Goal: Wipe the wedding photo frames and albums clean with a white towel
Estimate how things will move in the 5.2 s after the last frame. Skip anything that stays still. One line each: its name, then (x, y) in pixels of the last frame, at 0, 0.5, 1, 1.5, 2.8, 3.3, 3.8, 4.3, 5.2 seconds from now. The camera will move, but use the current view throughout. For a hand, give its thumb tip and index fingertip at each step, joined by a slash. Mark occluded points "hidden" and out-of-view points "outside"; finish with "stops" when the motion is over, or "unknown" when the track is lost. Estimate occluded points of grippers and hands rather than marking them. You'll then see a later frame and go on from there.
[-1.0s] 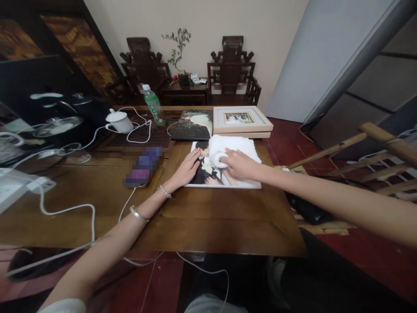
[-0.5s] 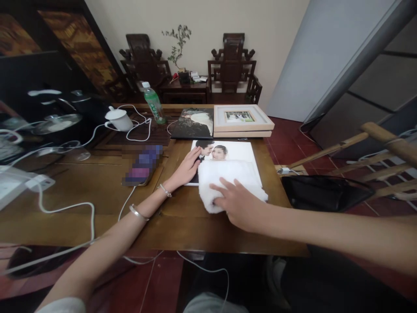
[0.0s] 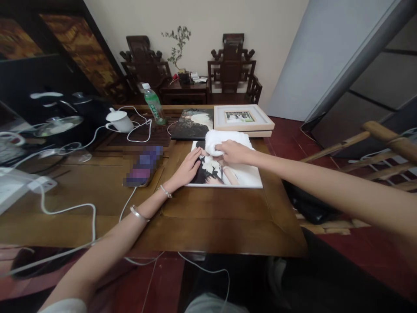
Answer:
white folded towel: (227, 143) (229, 178) (227, 149) (230, 169) (250, 177) (244, 147) (251, 164) (252, 161) (240, 176)
right hand: (223, 158)/(219, 157) (232, 199)/(217, 202) (223, 166)/(212, 164) (232, 185)/(220, 187) (255, 203)/(240, 203) (256, 159)/(251, 160) (260, 183)/(249, 184) (258, 177)/(250, 178) (247, 198)/(231, 200)

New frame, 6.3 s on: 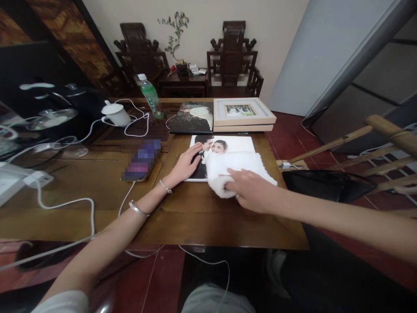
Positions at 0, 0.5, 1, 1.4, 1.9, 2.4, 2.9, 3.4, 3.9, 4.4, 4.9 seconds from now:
white folded towel: (237, 171) (230, 136) (233, 176) (227, 144) (230, 162) (231, 145) (216, 168) (229, 139) (226, 137) (250, 168) (244, 140)
left hand: (201, 156)/(206, 148) (202, 156)/(206, 147) (201, 155)/(206, 147) (201, 156)/(205, 147) (201, 156)/(206, 148) (202, 155)/(206, 147) (190, 145)/(198, 137) (202, 154)/(206, 148) stops
right hand: (241, 191)/(228, 193) (230, 149)/(226, 151) (237, 197)/(224, 200) (227, 157)/(219, 157) (232, 184)/(217, 182) (229, 160)/(220, 159) (223, 185)/(211, 191) (227, 152)/(222, 154) (229, 140)/(223, 143) (258, 187)/(245, 191) (255, 152)/(250, 154)

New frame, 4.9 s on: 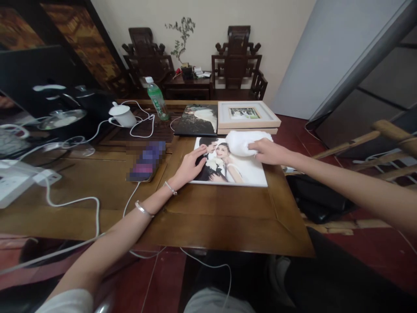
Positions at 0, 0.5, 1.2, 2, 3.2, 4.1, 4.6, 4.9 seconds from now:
white folded towel: (248, 143) (258, 164) (252, 144) (260, 181) (249, 186) (242, 138) (239, 186) (235, 160)
right hand: (259, 155)/(254, 158) (265, 181)/(254, 183) (262, 158)/(254, 159) (267, 204)/(252, 204) (254, 209)/(240, 211) (244, 151)/(236, 152) (244, 209)/(228, 209) (236, 175)/(226, 175)

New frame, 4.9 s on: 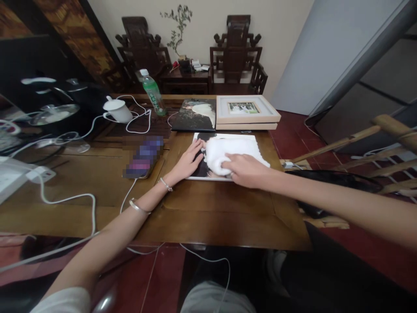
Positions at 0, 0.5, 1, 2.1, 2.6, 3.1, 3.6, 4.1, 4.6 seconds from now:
white folded towel: (234, 156) (233, 139) (231, 176) (236, 154) (205, 135) (247, 138) (255, 179) (250, 138) (258, 152)
right hand: (234, 171)/(225, 172) (229, 156)/(222, 155) (232, 197)/(217, 196) (237, 171)/(227, 171) (206, 138)/(199, 140) (248, 141)/(240, 142) (261, 204)/(245, 205) (259, 151)/(252, 154) (261, 173)/(248, 172)

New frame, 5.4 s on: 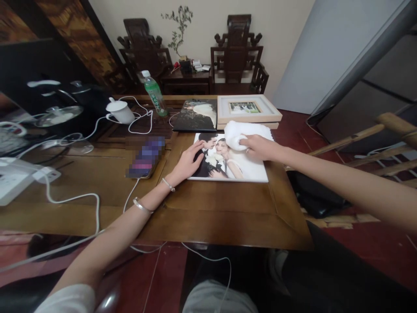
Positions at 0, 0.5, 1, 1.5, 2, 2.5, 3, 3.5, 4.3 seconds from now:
white folded towel: (246, 136) (244, 177) (235, 138) (231, 161) (230, 154) (219, 154) (236, 155) (211, 134) (262, 163)
left hand: (204, 154)/(208, 145) (204, 154)/(208, 145) (204, 153)/(208, 145) (203, 154)/(208, 145) (203, 152)/(207, 143) (196, 145)/(201, 132) (207, 153)/(210, 144) stops
right hand: (251, 149)/(242, 151) (247, 201)/(231, 200) (233, 152)/(227, 153) (229, 182)/(214, 179) (229, 171)/(217, 170) (215, 176)/(201, 171) (239, 170)/(229, 172) (208, 141)/(201, 142) (267, 184)/(254, 186)

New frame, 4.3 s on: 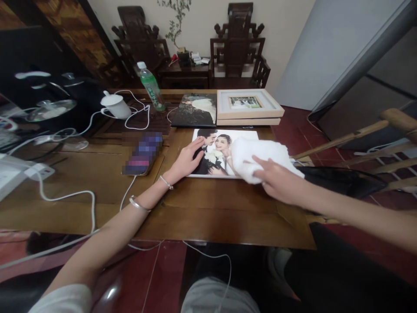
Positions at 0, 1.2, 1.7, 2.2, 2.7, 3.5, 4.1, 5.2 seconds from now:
white folded towel: (263, 160) (260, 148) (258, 163) (248, 129) (255, 185) (239, 131) (245, 180) (237, 170)
right hand: (268, 182)/(254, 183) (264, 168)/(252, 168) (264, 182)/(250, 183) (251, 142)/(243, 144) (260, 212)/(245, 212) (240, 146)/(231, 147) (249, 204)/(232, 204) (238, 193)/(223, 192)

